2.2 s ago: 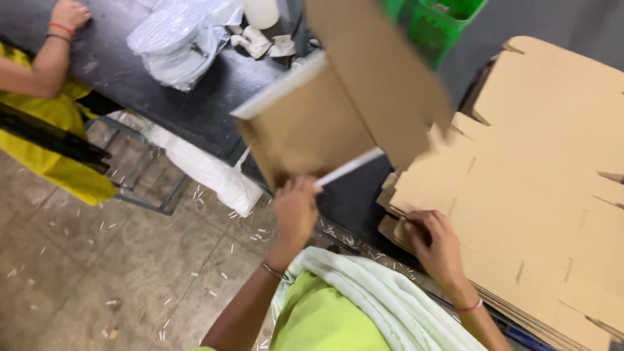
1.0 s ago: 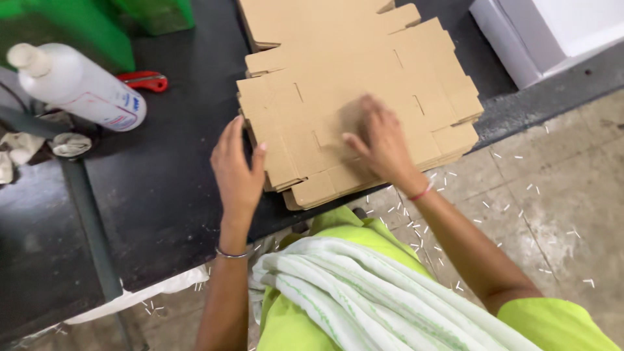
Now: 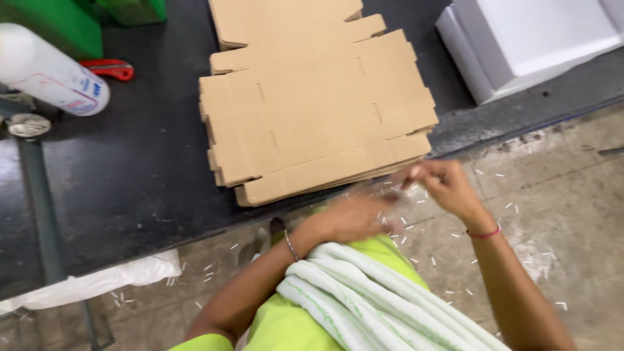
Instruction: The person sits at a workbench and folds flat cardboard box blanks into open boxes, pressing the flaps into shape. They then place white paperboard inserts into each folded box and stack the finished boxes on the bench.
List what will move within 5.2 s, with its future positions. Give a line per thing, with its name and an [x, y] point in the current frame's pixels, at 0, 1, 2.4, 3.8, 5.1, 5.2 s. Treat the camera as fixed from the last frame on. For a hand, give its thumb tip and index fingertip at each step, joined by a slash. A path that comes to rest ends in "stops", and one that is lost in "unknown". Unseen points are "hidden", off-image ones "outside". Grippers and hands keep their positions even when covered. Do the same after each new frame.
brown and white cardboard box: [319, 96] [325, 97] [313, 106] [306, 109] [293, 113] [296, 109]
left hand: [393, 230]/[401, 197] [236, 150]/[208, 141] [242, 57]/[244, 71] [226, 33]/[243, 57] [267, 176]/[264, 151] [235, 172]/[226, 143]
right hand: [409, 168]/[400, 174] [440, 100]/[446, 83] [362, 41]/[358, 57] outside/[372, 45] [324, 193]/[309, 177] [327, 179]/[315, 167]

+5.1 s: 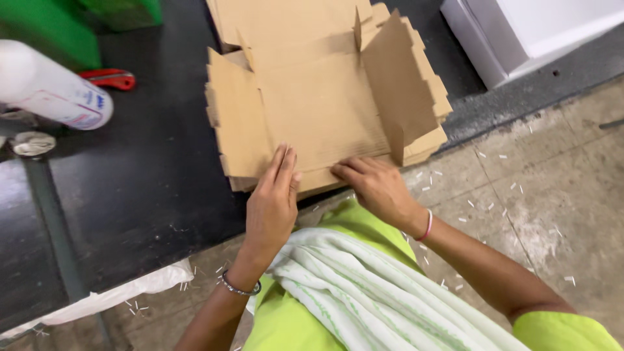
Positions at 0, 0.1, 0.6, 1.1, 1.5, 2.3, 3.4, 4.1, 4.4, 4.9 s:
brown and white cardboard box: [317, 105] [317, 102] [323, 90] [318, 89] [320, 93] [327, 80] [353, 66] [303, 82] [294, 83] [327, 103]
left hand: [299, 171]/[293, 145] [273, 169]/[262, 141] [206, 16]/[242, 20] [218, 37]/[255, 58] [260, 64]/[250, 53] [277, 87]/[252, 76] [377, 123]/[360, 113] [282, 116]/[269, 88] [319, 147]/[326, 147] [293, 163]/[301, 164]
right hand: [351, 183]/[335, 169] [353, 169]/[340, 158] [351, 151]/[347, 147] [351, 153]/[351, 147] [346, 158]/[317, 142] [369, 135]/[365, 125] [376, 123]/[388, 110] [419, 112]/[399, 85] [388, 91]/[383, 86] [401, 159]/[399, 153]

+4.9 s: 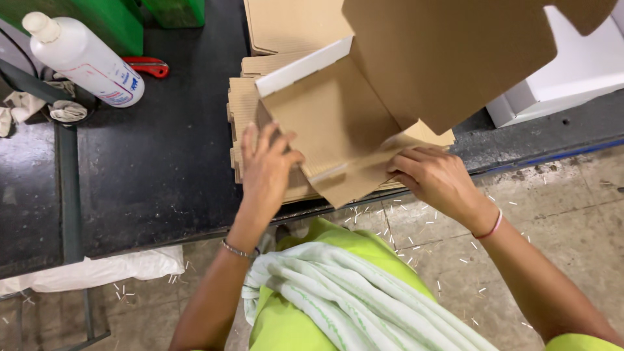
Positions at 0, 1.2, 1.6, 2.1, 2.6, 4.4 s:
brown and white cardboard box: [331, 109] [336, 99] [334, 92] [340, 95] [338, 93] hidden
left hand: [292, 161]/[299, 164] [344, 183]/[336, 166] [328, 142]/[322, 128] [351, 150]/[343, 141] [361, 141]/[342, 141] outside
right hand: [393, 172]/[392, 166] [415, 143]/[387, 136] [398, 110]/[382, 106] [383, 148]/[372, 130] [359, 147]/[370, 131] [267, 180]/[266, 174]

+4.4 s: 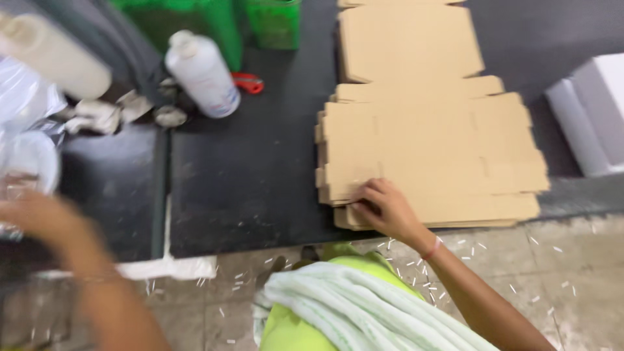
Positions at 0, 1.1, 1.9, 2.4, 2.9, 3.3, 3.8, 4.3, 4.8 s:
brown and white cardboard box: [424, 137] [471, 151] [496, 153] [492, 139] [446, 146] [426, 154] [427, 148] [431, 148] [421, 149]
left hand: [43, 172]/outside [348, 194]/[325, 173] [358, 203]/[341, 180] [430, 206]/[406, 169] [404, 164]/[378, 144] [363, 104]/[351, 102] [375, 124]/[374, 105] [388, 104]/[382, 105] [354, 68]/[365, 93]
right hand: [357, 207]/[357, 201] [512, 169]/[544, 156] [538, 180]/[538, 162] [481, 186]/[498, 155] [464, 157]/[452, 151] [466, 112]/[461, 113] [447, 129]/[462, 102] [441, 110]/[441, 102] [483, 78]/[460, 95]

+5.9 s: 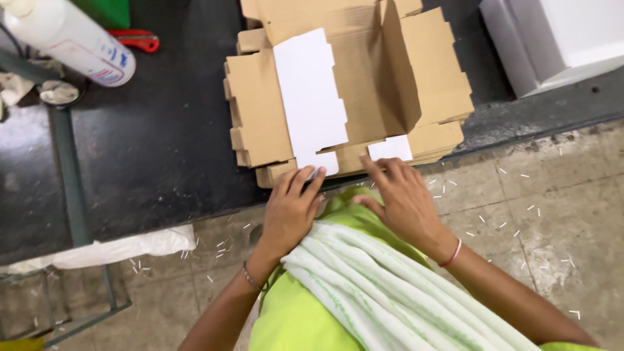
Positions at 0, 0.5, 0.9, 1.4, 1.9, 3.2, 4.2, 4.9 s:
brown and white cardboard box: [353, 83] [355, 88] [332, 89] [331, 79] [332, 80] [337, 84] [347, 93] [342, 89]
left hand: [321, 199]/[324, 171] [332, 154]/[311, 121] [267, 133]/[245, 112] [278, 141]/[276, 135] [191, 48]/[239, 35] [249, 18]/[277, 32] [299, 79]/[269, 56] [291, 90]/[269, 68]
right hand: [356, 200]/[365, 156] [338, 211]/[333, 163] [337, 206]/[325, 159] [353, 179]/[335, 147] [362, 167]/[344, 154] [351, 170]/[338, 152] [363, 166]/[330, 162] [318, 175]/[332, 142]

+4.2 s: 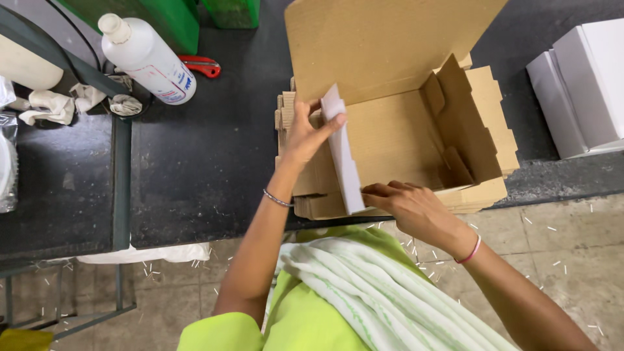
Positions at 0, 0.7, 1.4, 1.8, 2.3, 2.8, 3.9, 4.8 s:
brown and white cardboard box: [390, 137] [386, 132] [416, 102] [412, 109] [363, 96] [373, 94] [365, 87] [369, 99]
left hand: [345, 118]/[318, 92] [334, 125]/[316, 103] [415, 160]/[399, 145] [387, 158]/[383, 148] [371, 157]/[381, 153] [374, 171]/[357, 141] [370, 132]/[357, 113] [392, 150]/[380, 149]
right hand: [400, 209]/[366, 200] [356, 213]/[374, 183] [415, 166]/[426, 155] [391, 172]/[411, 163] [466, 104]/[452, 80] [442, 155]/[439, 116] [418, 121]/[406, 94] [397, 153]/[407, 132]

